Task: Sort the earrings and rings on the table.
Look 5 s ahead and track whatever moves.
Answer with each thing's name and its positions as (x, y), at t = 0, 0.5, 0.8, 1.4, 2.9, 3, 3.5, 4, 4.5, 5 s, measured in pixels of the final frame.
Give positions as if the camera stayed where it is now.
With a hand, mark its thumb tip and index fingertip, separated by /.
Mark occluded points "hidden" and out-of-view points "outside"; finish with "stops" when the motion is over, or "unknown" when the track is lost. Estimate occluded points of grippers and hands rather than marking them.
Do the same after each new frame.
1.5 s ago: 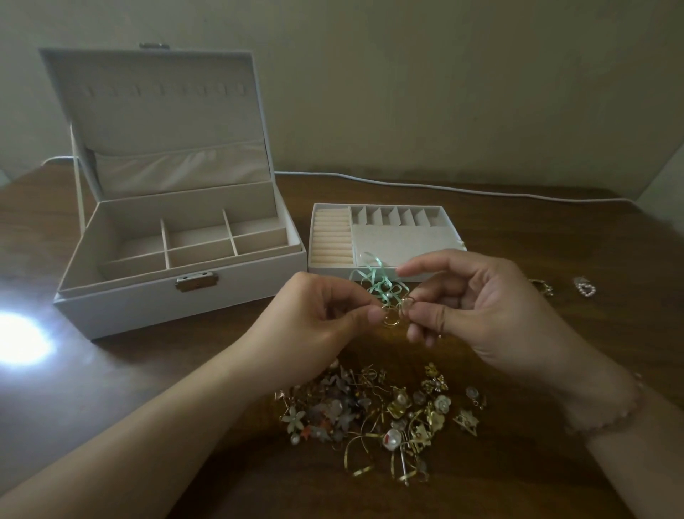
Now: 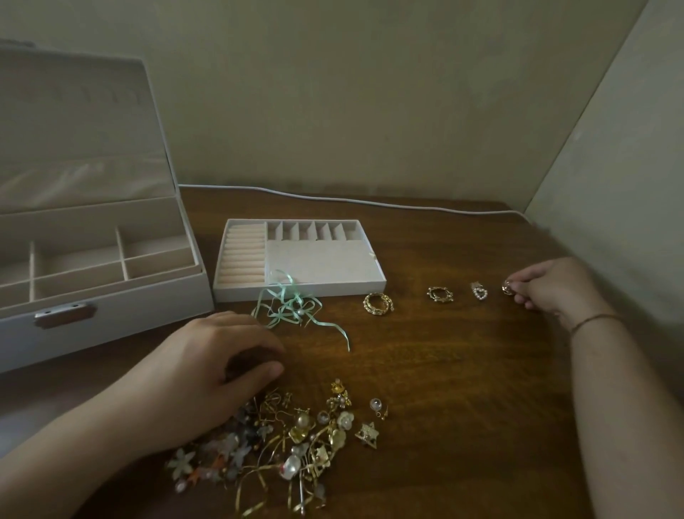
small gold loop earring: (509, 288) (502, 291) (495, 294) stops
pearl earring with gold loop: (377, 407) (377, 407) (377, 407) (368, 399) (305, 354) (297, 347) (280, 363) (270, 365) stops
left hand: (283, 367)/(294, 356) (293, 408)/(311, 381) (287, 430)/(313, 405) (307, 403)/(320, 394) (298, 348)/(297, 327) (291, 340)/(292, 325) (274, 354)/(286, 338) (263, 344)/(278, 335) (256, 359)/(268, 346) (252, 388)/(264, 378)
right hand: (513, 289)/(507, 286) (409, 341)/(399, 331) (376, 407)/(356, 395) (361, 398)/(354, 395) (318, 350)/(305, 346) (321, 344)/(304, 341) (293, 358)/(283, 353) (289, 357)/(288, 353) (341, 378)/(320, 369) (336, 411)/(314, 401)

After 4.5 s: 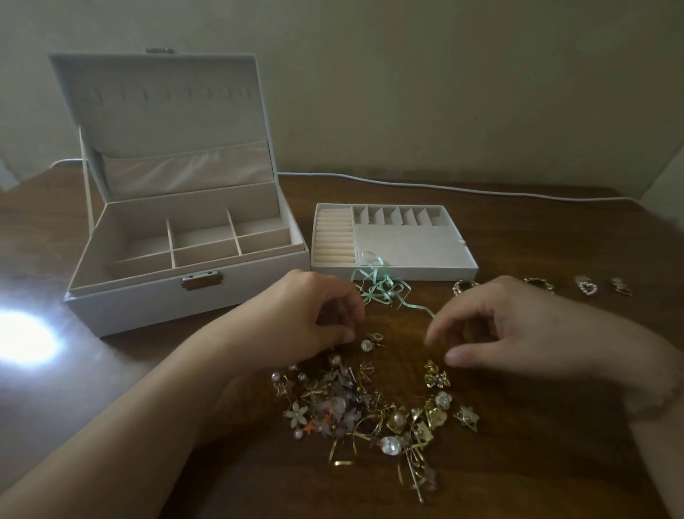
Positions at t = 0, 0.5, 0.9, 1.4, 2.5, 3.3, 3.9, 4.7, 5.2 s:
amber and gold stud earring: (431, 368) (431, 368) (431, 368) (431, 368) (432, 366) (461, 345) (439, 342) (408, 338) (408, 338)
gold stud earring with crystal: (436, 380) (434, 384) (437, 375) (449, 362) (447, 361) hidden hidden (419, 342) hidden
left hand: (355, 333)/(367, 321) (354, 358)/(364, 350) (365, 365)/(372, 356) (363, 353)/(373, 349) (336, 351)/(353, 347) (344, 351)/(363, 343) (367, 335)/(384, 323) (367, 327)/(383, 321) (343, 363)/(362, 360)
right hand: (442, 358)/(421, 347) (435, 389)/(413, 378) (439, 379)/(425, 373) (450, 366)/(437, 359) (434, 383)/(410, 359) (456, 345)/(450, 345) (419, 333)/(406, 332) (419, 339)/(399, 325) (405, 399)/(378, 396)

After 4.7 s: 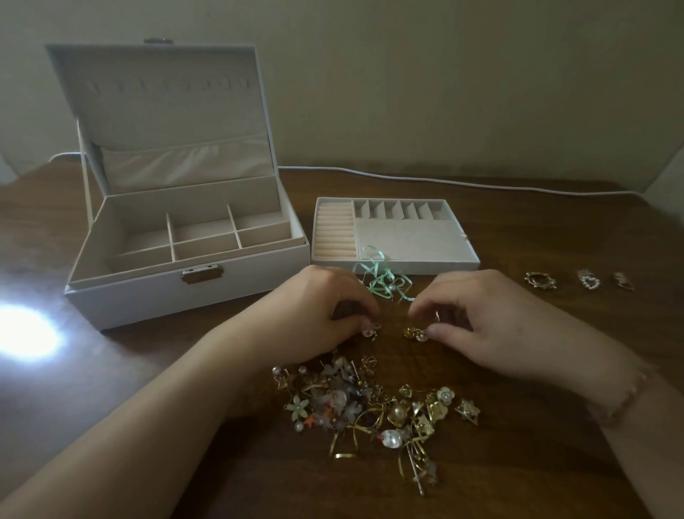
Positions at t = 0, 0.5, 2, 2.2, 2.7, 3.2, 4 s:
left hand: (369, 321)/(385, 315) (345, 358)/(363, 354) (325, 367)/(339, 368) (326, 367)/(339, 366) (328, 367)/(342, 367) (330, 367)/(343, 366) (331, 365)/(346, 363)
right hand: (421, 333)/(401, 319) (406, 393)/(380, 390) (425, 414)/(409, 412) (426, 418)/(406, 409) (431, 423)/(403, 412) (424, 433)/(406, 428) (469, 345)/(454, 346)

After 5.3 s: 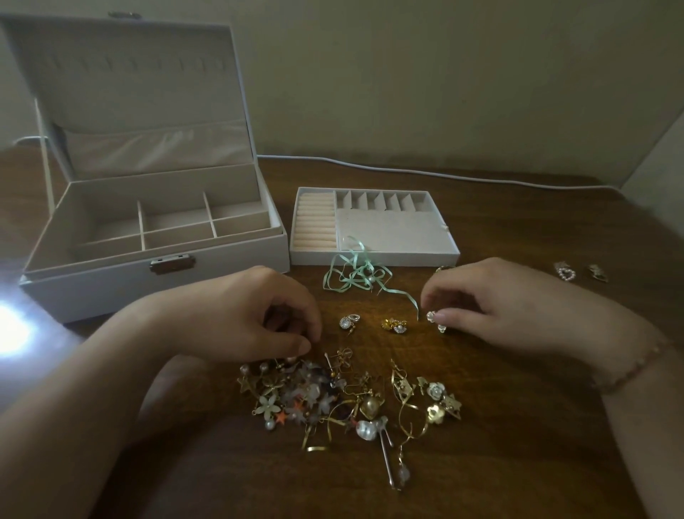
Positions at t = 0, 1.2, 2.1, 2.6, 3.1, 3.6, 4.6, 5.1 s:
small white stud earring: (433, 318) hidden hidden (418, 317) (418, 317) hidden hidden hidden
translucent flower cluster earring: hidden (302, 386) (254, 354) stops
left hand: (307, 348)/(321, 344) (314, 368)/(328, 352) (268, 333)/(289, 325) (314, 377)/(330, 359) (255, 350)/(281, 334) (240, 346)/(252, 333) (269, 366)/(285, 366) (294, 388)/(315, 381)
right hand: (428, 319)/(415, 314) (428, 357)/(414, 371) (395, 362)/(366, 368) (376, 442)/(363, 431) (379, 423)/(376, 425) (375, 394)/(357, 390) (345, 368)/(331, 367) (341, 354)/(330, 362)

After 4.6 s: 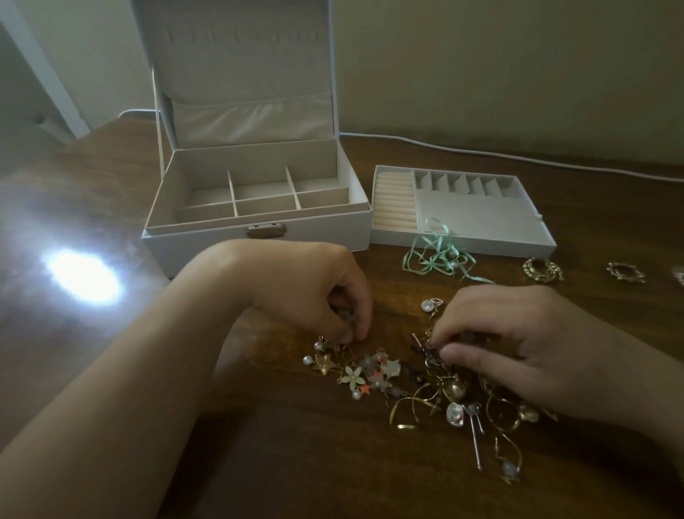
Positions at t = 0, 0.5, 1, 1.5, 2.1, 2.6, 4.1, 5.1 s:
white rose stud earring: hidden hidden hidden hidden hidden hidden (547, 345) (556, 371)
translucent flower dangle earring: (379, 375) (382, 372) (378, 353) (345, 332) (304, 305) (295, 312) hidden hidden
left hand: (353, 339)/(369, 341) (380, 363)/(400, 360) (375, 333)/(380, 336) (366, 296)/(378, 293) (309, 287)/(330, 275) (290, 289)/(310, 281) (445, 353)/(474, 348) (428, 375)/(449, 372)
right hand: (444, 350)/(422, 347) (442, 335)/(424, 342) (447, 327)/(430, 335) (430, 336)/(418, 344) (448, 320)/(422, 318) (478, 289)/(460, 285) (531, 378)/(497, 357) (532, 437)/(504, 399)

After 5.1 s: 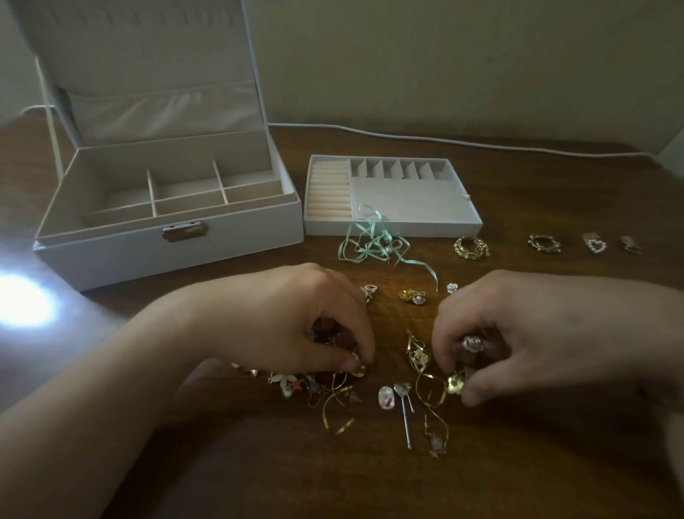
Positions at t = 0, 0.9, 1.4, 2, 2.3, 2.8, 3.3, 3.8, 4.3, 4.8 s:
white rose stud earring: (472, 344) (464, 298) stops
gold flower earring: (456, 384) (530, 261) (519, 284) (526, 285) stops
gold star triangle earring: (468, 376) (468, 376) (468, 376) (468, 376) (457, 367) (466, 300) (465, 290) (464, 280) (618, 250) (579, 276)
gold star triangle earring: (419, 356) (419, 356) (419, 356) (419, 356) (417, 360) (397, 349) (395, 355) (464, 280) (618, 250) (579, 276)
left hand: (358, 362)/(379, 357) (359, 358)/(380, 355) (359, 358)/(378, 355) (400, 338)/(437, 315) (412, 351)/(440, 336) (381, 315)/(405, 311) (338, 300)/(351, 313) (342, 314)/(371, 324) (348, 326)/(379, 338) (347, 331)/(378, 341)
right hand: (453, 410)/(428, 376) (534, 261)/(525, 257) (507, 285)/(491, 283) (482, 376)/(467, 335) (465, 366)/(449, 359) (469, 277)/(451, 299) (398, 354)/(386, 323) (474, 277)/(467, 251) (599, 248)/(582, 236) (554, 280)/(546, 275)

